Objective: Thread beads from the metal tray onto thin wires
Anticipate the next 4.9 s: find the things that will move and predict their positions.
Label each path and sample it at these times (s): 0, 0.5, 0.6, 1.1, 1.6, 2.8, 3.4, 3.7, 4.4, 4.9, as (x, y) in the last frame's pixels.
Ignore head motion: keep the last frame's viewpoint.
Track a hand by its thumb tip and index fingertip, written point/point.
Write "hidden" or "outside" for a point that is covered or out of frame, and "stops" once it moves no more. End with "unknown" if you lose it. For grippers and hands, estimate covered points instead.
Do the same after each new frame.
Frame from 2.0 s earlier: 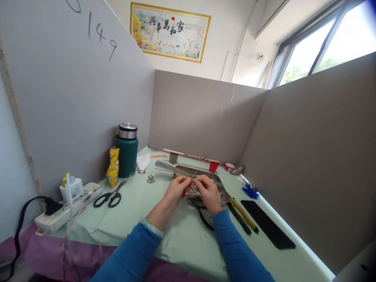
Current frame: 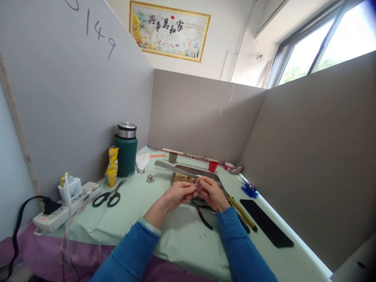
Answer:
left hand: (198, 188)/(196, 194) (198, 191)/(197, 196) (198, 192)/(197, 197) (200, 189)/(197, 194) (194, 179)/(192, 184) (189, 179)/(188, 178) (192, 179)/(192, 175) (192, 179)/(190, 179) (192, 179)/(192, 182) (193, 181)/(191, 179)
right hand: (200, 181)/(197, 182) (199, 183)/(199, 184) (198, 184)/(198, 185) (199, 180)/(199, 185) (197, 178)/(196, 182) (195, 180)/(194, 178) stops

